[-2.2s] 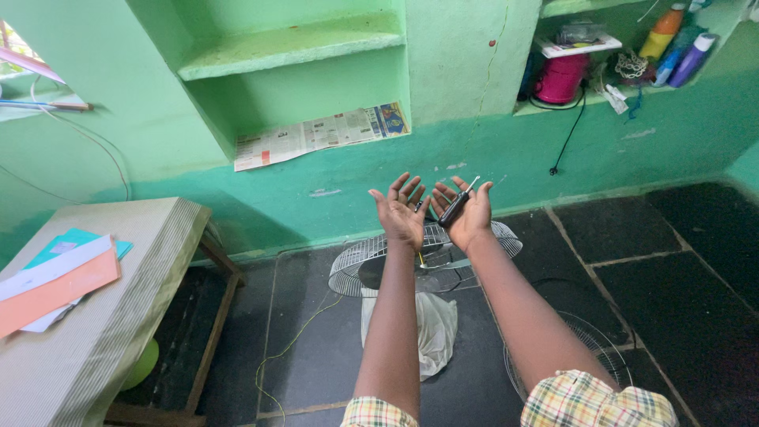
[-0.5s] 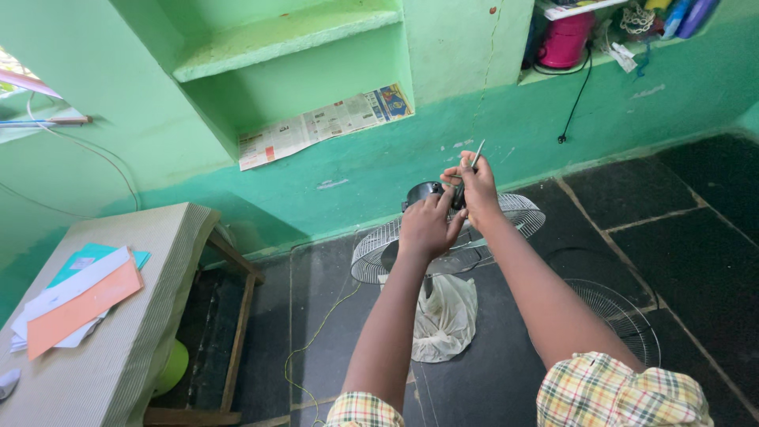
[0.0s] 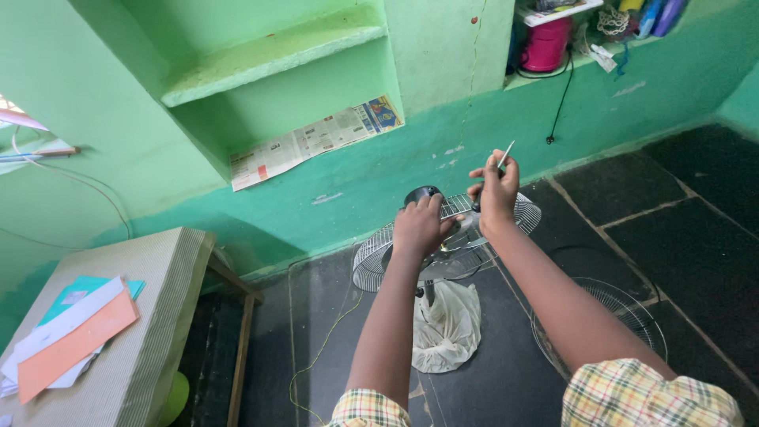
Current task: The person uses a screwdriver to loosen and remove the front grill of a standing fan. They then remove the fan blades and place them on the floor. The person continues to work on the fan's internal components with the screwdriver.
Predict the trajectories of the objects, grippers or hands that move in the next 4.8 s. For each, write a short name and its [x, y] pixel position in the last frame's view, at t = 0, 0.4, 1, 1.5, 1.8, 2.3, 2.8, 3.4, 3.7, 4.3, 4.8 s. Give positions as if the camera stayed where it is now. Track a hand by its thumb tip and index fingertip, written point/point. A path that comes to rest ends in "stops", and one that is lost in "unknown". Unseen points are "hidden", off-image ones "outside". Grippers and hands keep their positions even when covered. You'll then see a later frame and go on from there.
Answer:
black-handled screwdriver: [497, 171] [499, 242] [466, 220] [448, 186] [442, 158] [476, 182] [478, 232] [493, 246] [468, 257] [467, 258] [467, 241]
three-blade metal fan propeller: [435, 254] [435, 254] [435, 254] [435, 254] [435, 254] [435, 254] [435, 254] [435, 254] [435, 254] [435, 254] [439, 273]
standing fan with rear wire guard: [444, 234] [445, 221] [448, 180] [440, 165] [437, 164] [436, 165] [442, 168] [452, 198] [451, 210] [446, 227] [446, 227]
left hand: [461, 220]/[438, 201] [456, 195]/[435, 182] [461, 138]/[440, 129] [450, 119]/[431, 115] [448, 119]/[431, 116] [450, 118]/[433, 115] [454, 132]/[432, 126] [470, 173]/[449, 159] [474, 194]/[449, 175] [426, 269]/[413, 264] [397, 288]/[384, 290]
right hand: [494, 157]/[493, 154] [498, 235]/[499, 222] [467, 231]/[463, 216] [448, 196]/[447, 185] [450, 168]/[447, 153] [478, 189]/[477, 174] [478, 240]/[472, 227] [494, 251]/[485, 236] [478, 263]/[464, 253] [479, 267]/[467, 254] [474, 255]/[462, 240]

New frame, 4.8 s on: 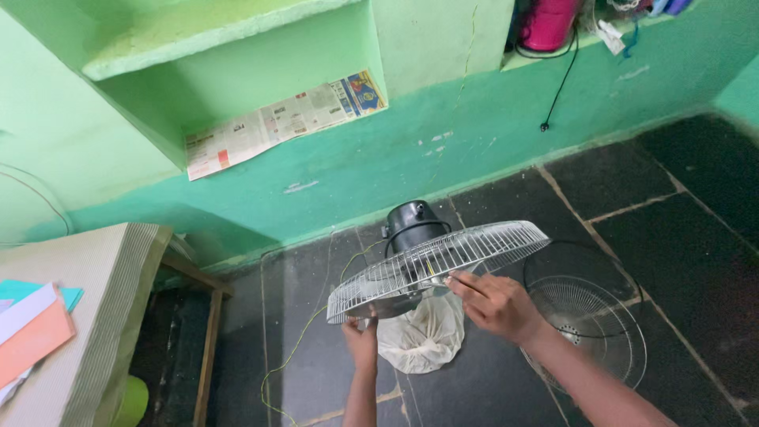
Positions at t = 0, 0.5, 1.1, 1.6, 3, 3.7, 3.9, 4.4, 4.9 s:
black-handled screwdriver: [457, 281] [508, 266] [523, 301] [462, 284] [449, 274] stops
three-blade metal fan propeller: [421, 291] [432, 282] [442, 278] [436, 286] stops
left hand: [373, 309]/[359, 309] [392, 290]/[396, 286] [473, 301]/[451, 269] [420, 318]/[399, 313] [395, 295]/[394, 291] stops
right hand: [464, 297]/[450, 280] [514, 276]/[507, 259] [518, 310]/[520, 292] [470, 298]/[462, 282] [468, 279]/[461, 274] [462, 278]/[461, 264] [465, 271]/[462, 266] [449, 273]/[458, 267] [457, 273]/[466, 264]

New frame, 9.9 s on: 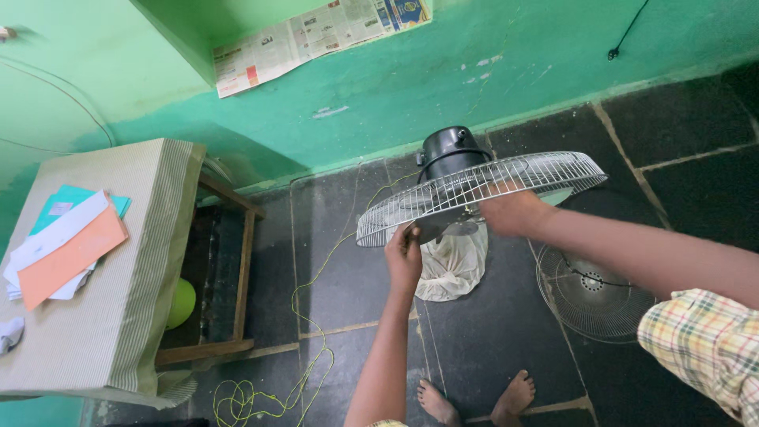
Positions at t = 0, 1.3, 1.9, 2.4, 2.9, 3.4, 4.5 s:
right hand: [491, 216]/[490, 209] [503, 214]/[495, 210] [495, 210]/[487, 200] [490, 214]/[499, 199] [491, 213]/[495, 200] [497, 214]/[486, 198] [474, 213]/[482, 203]

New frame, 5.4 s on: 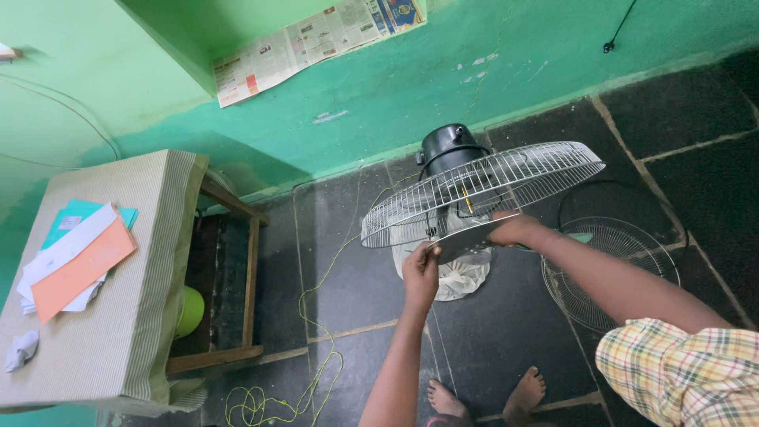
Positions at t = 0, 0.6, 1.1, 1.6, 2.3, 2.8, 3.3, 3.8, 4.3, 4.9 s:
black-handled screwdriver: [501, 219] [520, 231] [563, 263] [635, 244] [650, 277] [610, 308] [619, 327] [587, 262] [513, 225] [474, 179]
three-blade metal fan propeller: [473, 243] [485, 257] [501, 268] [566, 293] [582, 288] [564, 272] [572, 273] [609, 295] stops
standing fan with rear wire guard: [464, 184] [464, 184] [464, 184] [464, 184] [464, 184] [464, 184] [464, 184] [464, 184] [492, 206] [477, 173]
left hand: [438, 248]/[437, 248] [428, 252]/[428, 249] [442, 243]/[443, 241] [462, 257]/[470, 254] [529, 252]/[519, 240] [523, 291]/[533, 279] [510, 307]/[513, 292] [471, 261]/[469, 248] [506, 203]/[490, 161] [498, 148]/[477, 113]
right hand: [496, 238]/[499, 237] [509, 253]/[529, 244] [570, 272]/[571, 262] [615, 255]/[612, 252] [631, 272]/[636, 280] [603, 291]/[602, 302] [616, 318]/[616, 319] [583, 248]/[580, 252] [511, 231]/[508, 206] [473, 192]/[475, 171]

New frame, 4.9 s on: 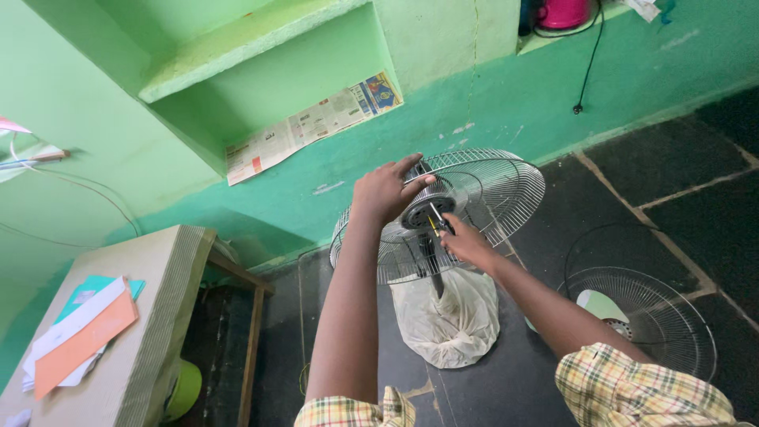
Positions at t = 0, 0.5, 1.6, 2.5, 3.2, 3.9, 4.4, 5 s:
black-handled screwdriver: [442, 222] [450, 226] stops
left hand: [434, 180]/[418, 154] [451, 189]/[431, 162] [452, 205]/[433, 175] stops
right hand: [442, 235]/[444, 215] [450, 236]/[448, 225] [448, 240]/[447, 229] [453, 240]/[451, 229] [452, 240]/[451, 229] [453, 238]/[451, 228] [453, 238]/[451, 228] [450, 226]/[458, 232]

